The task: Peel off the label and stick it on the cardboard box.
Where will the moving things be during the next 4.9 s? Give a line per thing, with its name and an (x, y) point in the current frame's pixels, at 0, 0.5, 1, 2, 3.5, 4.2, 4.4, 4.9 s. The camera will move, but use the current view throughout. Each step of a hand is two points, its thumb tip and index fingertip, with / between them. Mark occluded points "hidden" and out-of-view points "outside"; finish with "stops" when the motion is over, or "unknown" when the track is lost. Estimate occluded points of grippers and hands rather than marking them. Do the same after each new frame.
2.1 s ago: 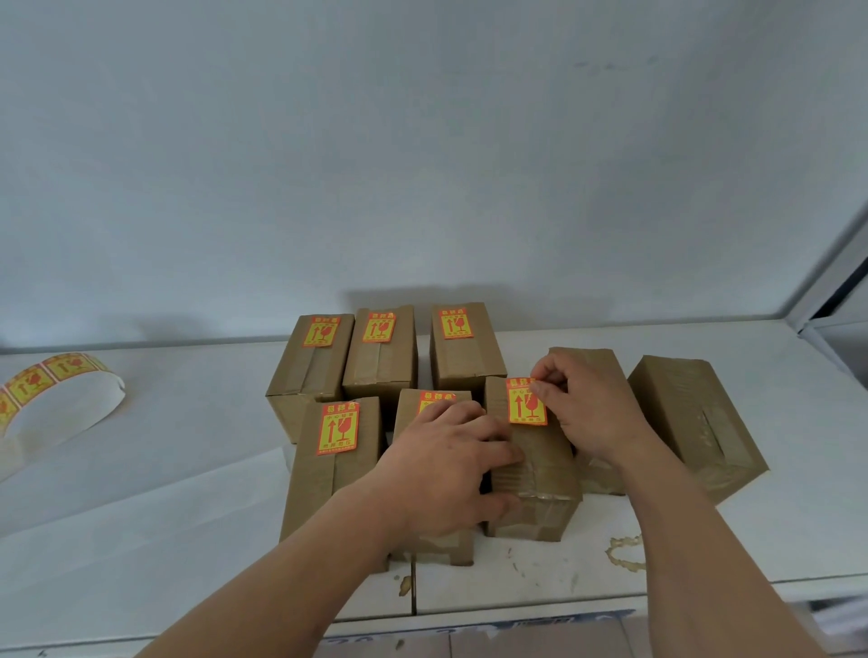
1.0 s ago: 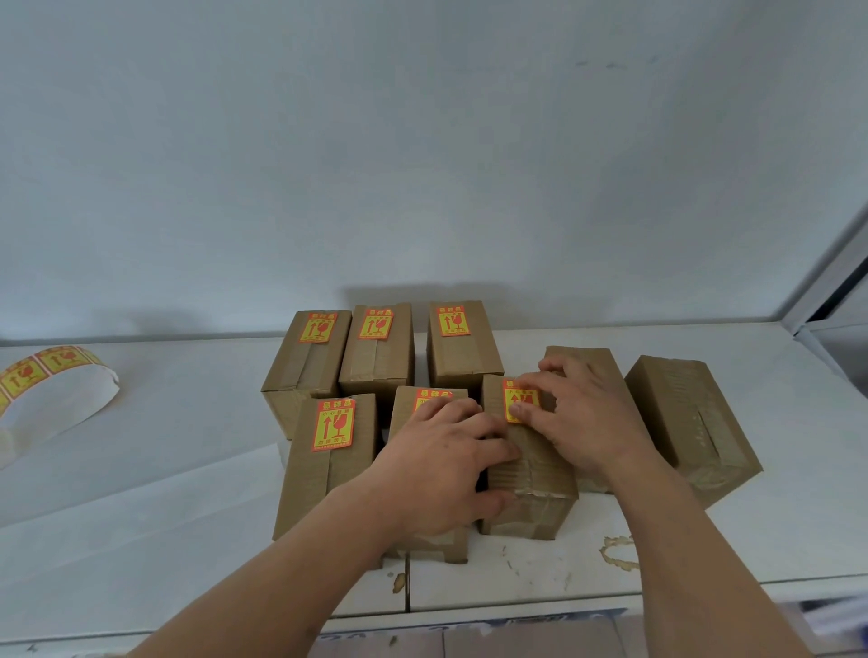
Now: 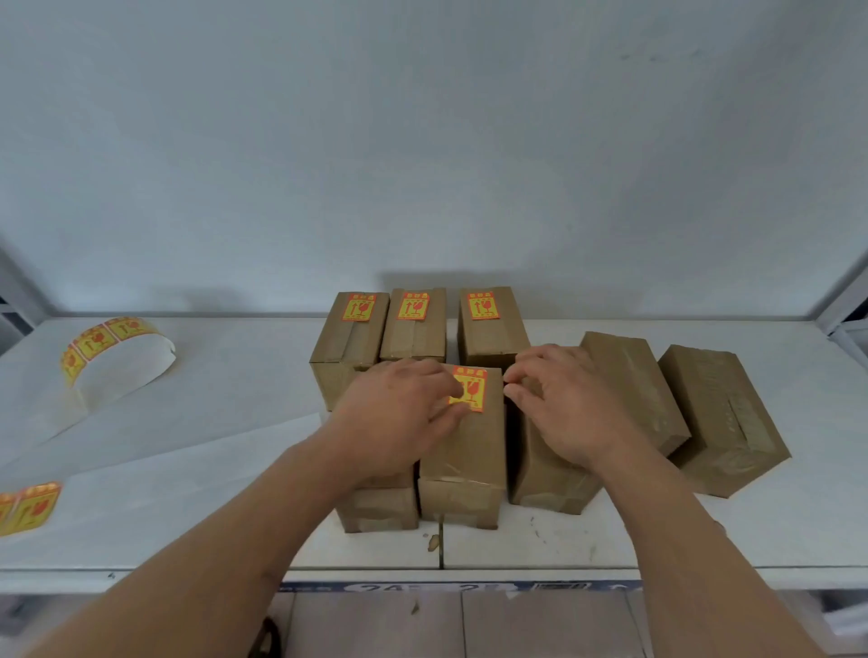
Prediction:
yellow and red fragile label: (35, 506) (35, 506) (35, 506) (110, 473) (651, 346) (627, 350) stops
left hand: (471, 400)/(466, 392) (207, 422)/(213, 415) outside (63, 453)/(85, 436) (654, 425)/(634, 381) (644, 422)/(633, 379) stops
right hand: (507, 378)/(500, 371) (272, 417)/(275, 413) (47, 489)/(63, 476) (138, 439)/(141, 446) (658, 330)/(653, 335) (630, 335)/(624, 338) (624, 337)/(623, 338) (612, 346)/(607, 333)

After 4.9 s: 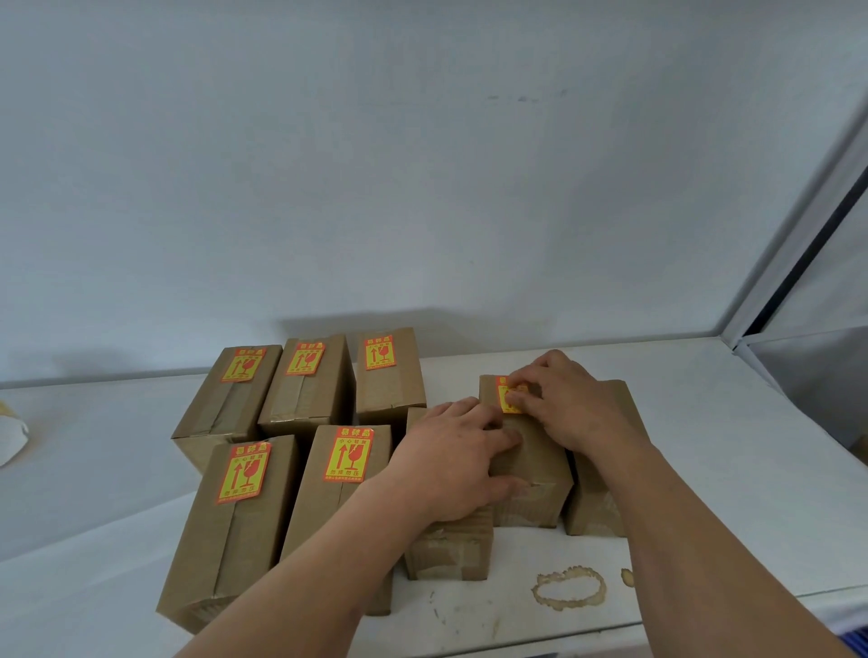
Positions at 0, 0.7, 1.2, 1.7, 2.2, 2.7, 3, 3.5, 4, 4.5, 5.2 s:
yellow and red fragile label: hidden hidden hidden outside outside outside outside outside (132, 519) (460, 462) (629, 384)
left hand: (531, 475)/(522, 426) (527, 474)/(518, 426) (402, 427)/(397, 417) (54, 473)/(65, 459) outside outside outside outside (89, 479)/(118, 470) (405, 451)/(406, 444) (602, 431)/(585, 422)
right hand: (508, 388)/(506, 373) (500, 402)/(508, 369) (438, 390)/(438, 378) (130, 466)/(147, 458) outside outside outside outside (162, 478)/(161, 488) (476, 435)/(475, 439) (647, 367)/(645, 370)

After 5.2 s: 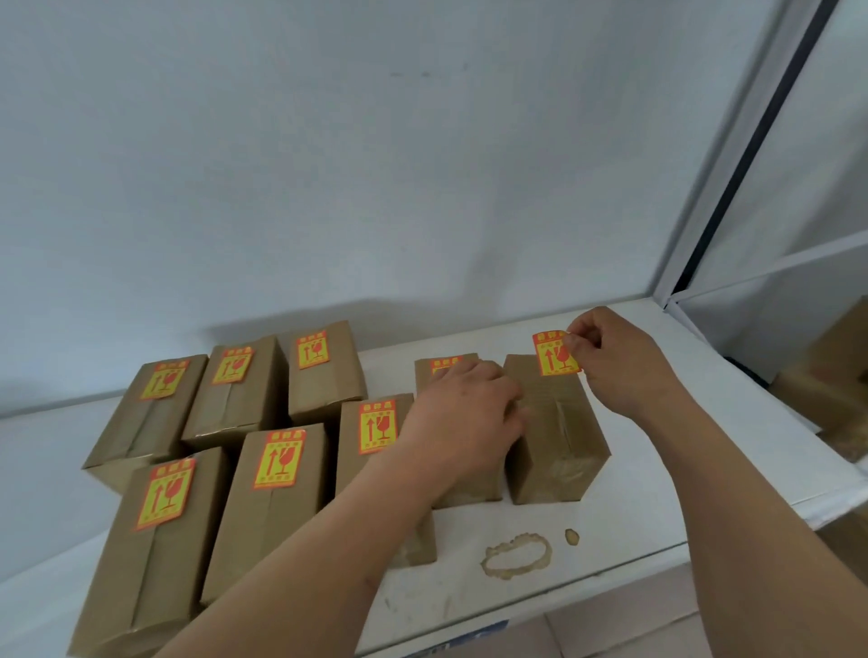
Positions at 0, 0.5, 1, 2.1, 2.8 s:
yellow and red fragile label: (555, 353) (548, 368) (544, 375) (539, 379) (544, 373)
left hand: (528, 402)/(516, 395) (550, 426)/(527, 402) (549, 426)/(527, 404) (544, 427)/(523, 401) (535, 425)/(516, 403)
right hand: (570, 334)/(569, 337) (558, 350)/(562, 349) (553, 358)/(556, 356) (530, 373)/(528, 356) (537, 379)/(541, 351)

